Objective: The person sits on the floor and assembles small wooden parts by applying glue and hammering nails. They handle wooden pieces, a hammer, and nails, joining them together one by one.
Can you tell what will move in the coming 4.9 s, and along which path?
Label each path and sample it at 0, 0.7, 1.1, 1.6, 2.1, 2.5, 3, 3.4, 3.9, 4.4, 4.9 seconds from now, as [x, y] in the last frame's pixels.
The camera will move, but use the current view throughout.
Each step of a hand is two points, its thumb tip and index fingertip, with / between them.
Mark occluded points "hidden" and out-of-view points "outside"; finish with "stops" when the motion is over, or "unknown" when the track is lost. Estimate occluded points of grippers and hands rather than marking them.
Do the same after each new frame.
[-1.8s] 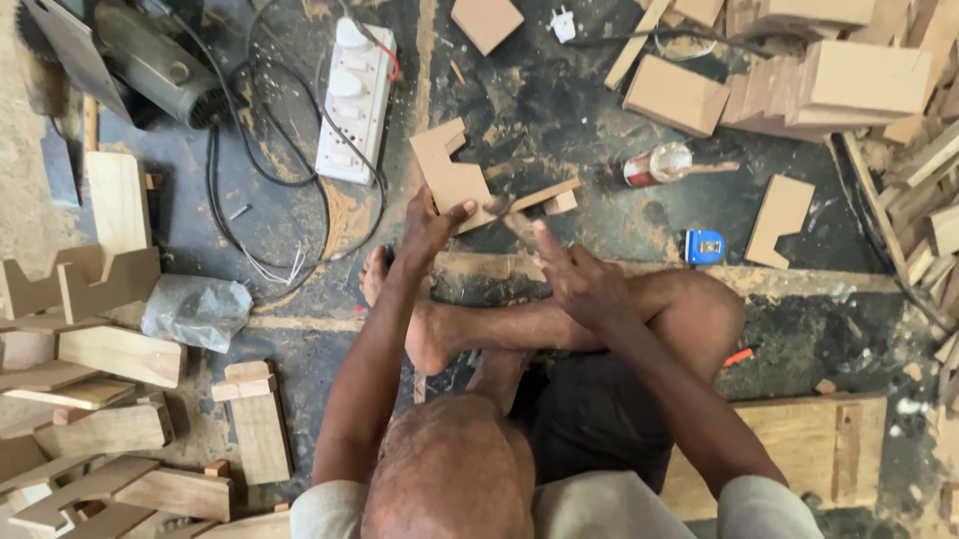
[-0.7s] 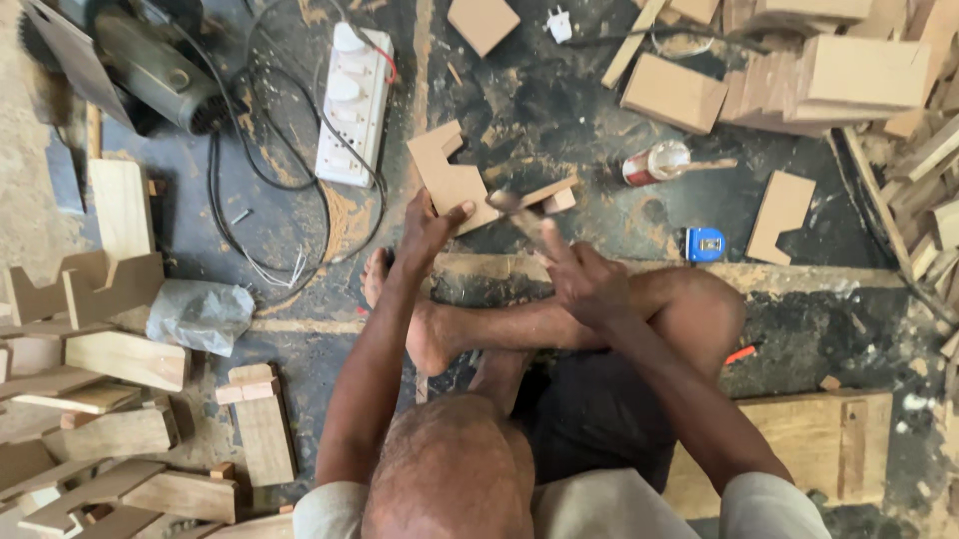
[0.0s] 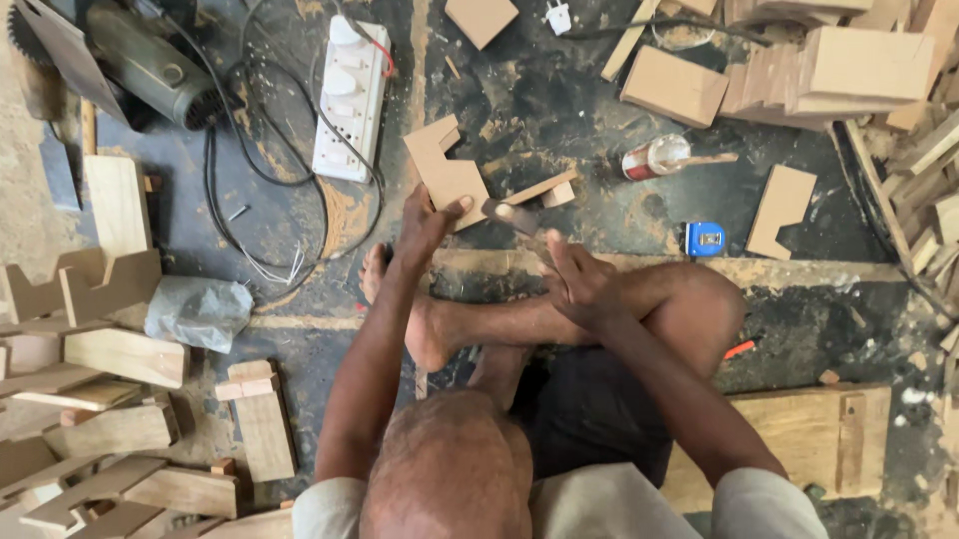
wooden stand with notched side panels: [466, 183] [465, 179] [467, 182] [487, 162] [463, 184] [464, 190] [464, 183] [448, 181] [419, 201] [446, 218] [370, 222]
hammer with wooden handle: [535, 234] [513, 225] [564, 238] [556, 237] [559, 240] [519, 239] [535, 233] [573, 220] [561, 219] [545, 217] [545, 217]
left hand: [469, 200]/[457, 189] [470, 198]/[452, 175] [455, 190]/[449, 177] [428, 180]/[439, 170] [459, 197]/[452, 181] [465, 202]/[456, 186] [465, 193]/[456, 183] [401, 205]/[409, 190] [338, 210]/[358, 185] [367, 202]/[347, 189] [410, 272]/[400, 243]
right hand: [543, 267]/[541, 225] [536, 267]/[530, 225] [567, 276]/[591, 229] [557, 268]/[567, 257] [564, 274]/[580, 235] [544, 274]/[536, 242] [543, 270]/[547, 228] [565, 251]/[583, 223] [559, 208]/[551, 193] [515, 267]/[497, 210] [458, 269]/[470, 178]

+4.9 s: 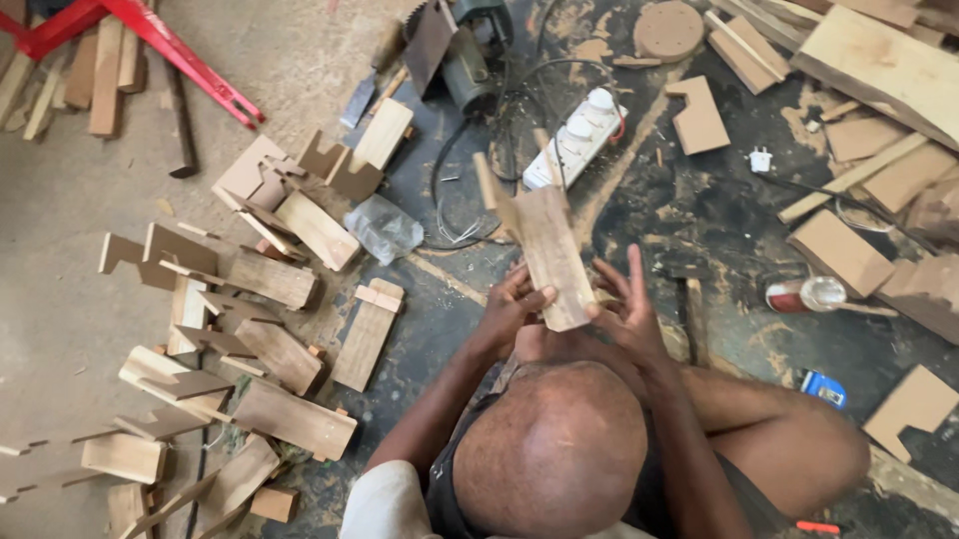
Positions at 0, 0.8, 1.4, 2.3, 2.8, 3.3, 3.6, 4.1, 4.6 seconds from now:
wooden stand with notched side panels: [542, 240] [309, 224] [322, 245] stops
hammer with wooden handle: [694, 307] [694, 307] [699, 309] [707, 311] [688, 314] [689, 310] [691, 309] [690, 308] [695, 326]
wooden plank with small cross block: [367, 335] [367, 335] [367, 335] [367, 335] [367, 335] [367, 335] [367, 335] [385, 330] [521, 266]
left hand: [550, 292]/[549, 269] [336, 244]/[333, 230] [338, 248]/[317, 250] [601, 289]/[594, 287] [565, 304]/[557, 302] [456, 296]/[442, 285] [453, 331]/[434, 312] [408, 343]/[363, 325] [500, 301]/[499, 255]
right hand: [592, 308]/[635, 248] [670, 307]/[681, 287] [657, 314]/[663, 294] [686, 348]/[713, 328] [671, 350]/[693, 328] [680, 347]/[702, 322] [683, 347]/[706, 325] [681, 349]/[704, 324] [626, 334]/[637, 296]

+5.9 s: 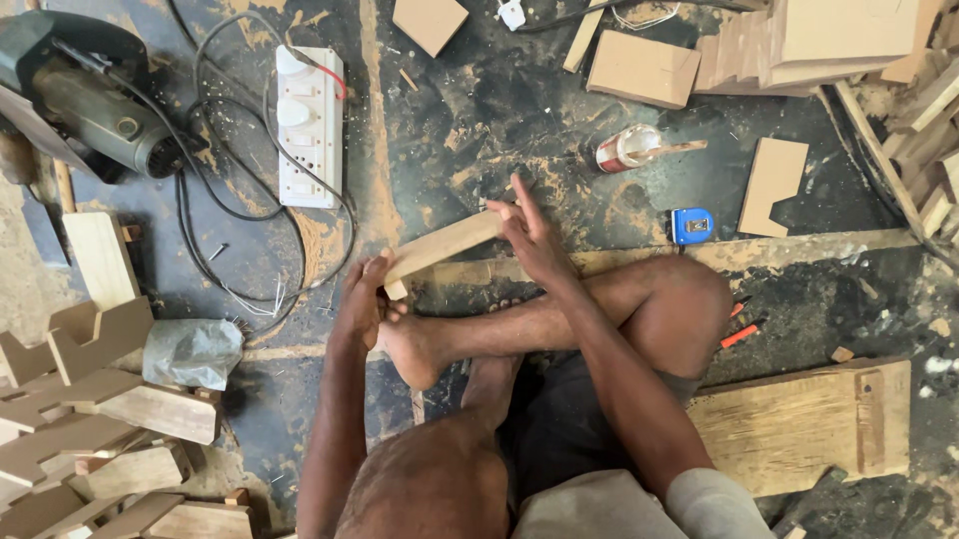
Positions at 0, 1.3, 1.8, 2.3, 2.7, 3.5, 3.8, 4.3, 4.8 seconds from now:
wooden plank with small cross block: [442, 246] [425, 234] [420, 236] [419, 235] [418, 235] [419, 235] [419, 235] [421, 235] [427, 231]
thin wooden glue stick: [671, 148] [680, 141] [672, 144] [674, 143] [669, 146] [708, 160] [708, 169] [696, 180] [591, 188]
left hand: [386, 252]/[391, 259] [408, 266]/[360, 259] [405, 271]/[356, 266] [405, 269]/[354, 264] [405, 272]/[356, 266] [405, 272]/[356, 266] [406, 271]/[358, 264] [406, 270]/[357, 263] [411, 264]/[362, 262]
right hand: [499, 207]/[514, 164] [650, 141]/[662, 120] [646, 147]/[655, 139] [648, 140]/[659, 135] [644, 141]/[653, 138] [730, 157]/[723, 158] [750, 161]/[733, 166] [734, 164]/[722, 174] [630, 183]/[622, 180]

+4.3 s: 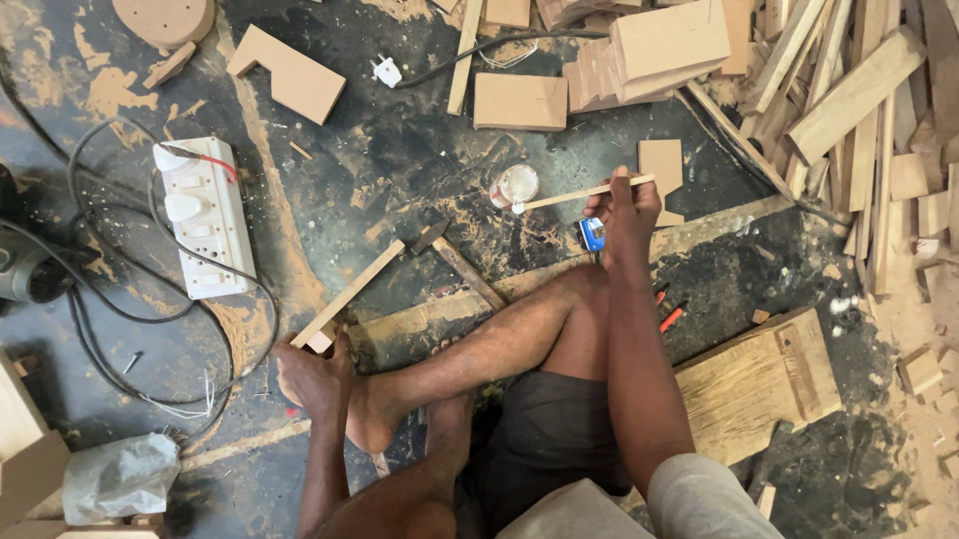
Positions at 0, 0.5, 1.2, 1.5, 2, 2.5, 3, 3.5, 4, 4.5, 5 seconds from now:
thin wooden glue stick: [584, 193] [493, 220] [436, 245] [451, 237] [458, 235] [457, 233] [557, 204] [551, 178] [535, 186] [542, 181] [542, 181]
right hand: [620, 168]/[613, 179] [533, 203]/[526, 201] [473, 231]/[475, 222] [485, 228]/[491, 217] [494, 225]/[500, 217] [494, 225]/[500, 217] [598, 207]/[609, 199] [545, 184]/[558, 164] [562, 172]/[567, 141] [414, 296]/[408, 240] [407, 304]/[400, 245]

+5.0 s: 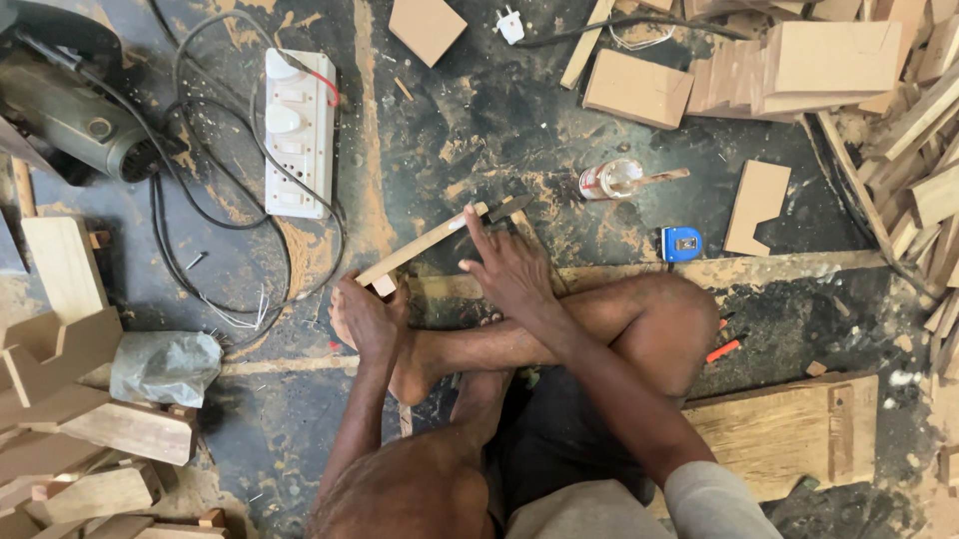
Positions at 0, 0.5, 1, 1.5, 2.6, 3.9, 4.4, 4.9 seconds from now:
wooden plank with small cross block: [421, 246] [420, 244] [420, 244] [420, 242] [419, 242] [435, 230] stops
notched MDF side panel: [426, 24] [426, 24] [426, 24] [426, 24] [426, 24] [426, 24] [411, 8] [437, 120]
left hand: [402, 279]/[352, 272] [401, 279]/[353, 271] [401, 279]/[354, 271] [402, 280]/[353, 271] [401, 278]/[351, 269] [402, 157]/[368, 120] [446, 73]/[396, 9] [434, 203]/[427, 159]
right hand: [464, 268]/[473, 208] [468, 263]/[475, 202] [472, 266]/[489, 201] [446, 287]/[460, 215] [439, 287]/[432, 230] [507, 209]/[516, 161] [500, 225]/[516, 175] [492, 222]/[508, 170]

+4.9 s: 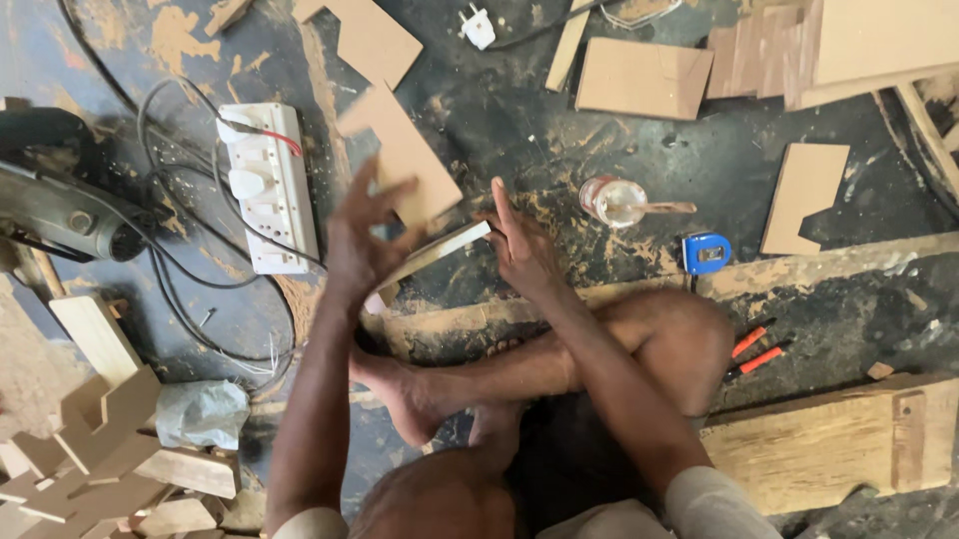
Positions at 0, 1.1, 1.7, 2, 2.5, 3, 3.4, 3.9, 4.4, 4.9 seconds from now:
wooden plank with small cross block: [433, 256] [427, 245] [427, 246] [427, 243] [429, 241] [428, 241] [429, 238] [438, 234] [427, 242] hidden
notched MDF side panel: [405, 154] [439, 178] [439, 178] [440, 175] [445, 173] [445, 171] [452, 162] [463, 157] [453, 165] [443, 176]
left hand: [426, 226]/[411, 181] [451, 247]/[444, 206] [454, 248]/[447, 205] [452, 247]/[448, 205] [457, 244]/[451, 206] [399, 241]/[373, 220] [270, 322]/[257, 318] [332, 362]/[322, 355] [341, 359]/[328, 351] [429, 258]/[428, 252]
right hand: [494, 231]/[502, 179] [487, 222]/[545, 164] [486, 217]/[537, 162] [489, 216]/[535, 160] [495, 212]/[535, 160] [497, 211]/[533, 162] [502, 209]/[539, 155] [511, 204]/[549, 151] [503, 211]/[541, 161] [492, 218]/[530, 167]

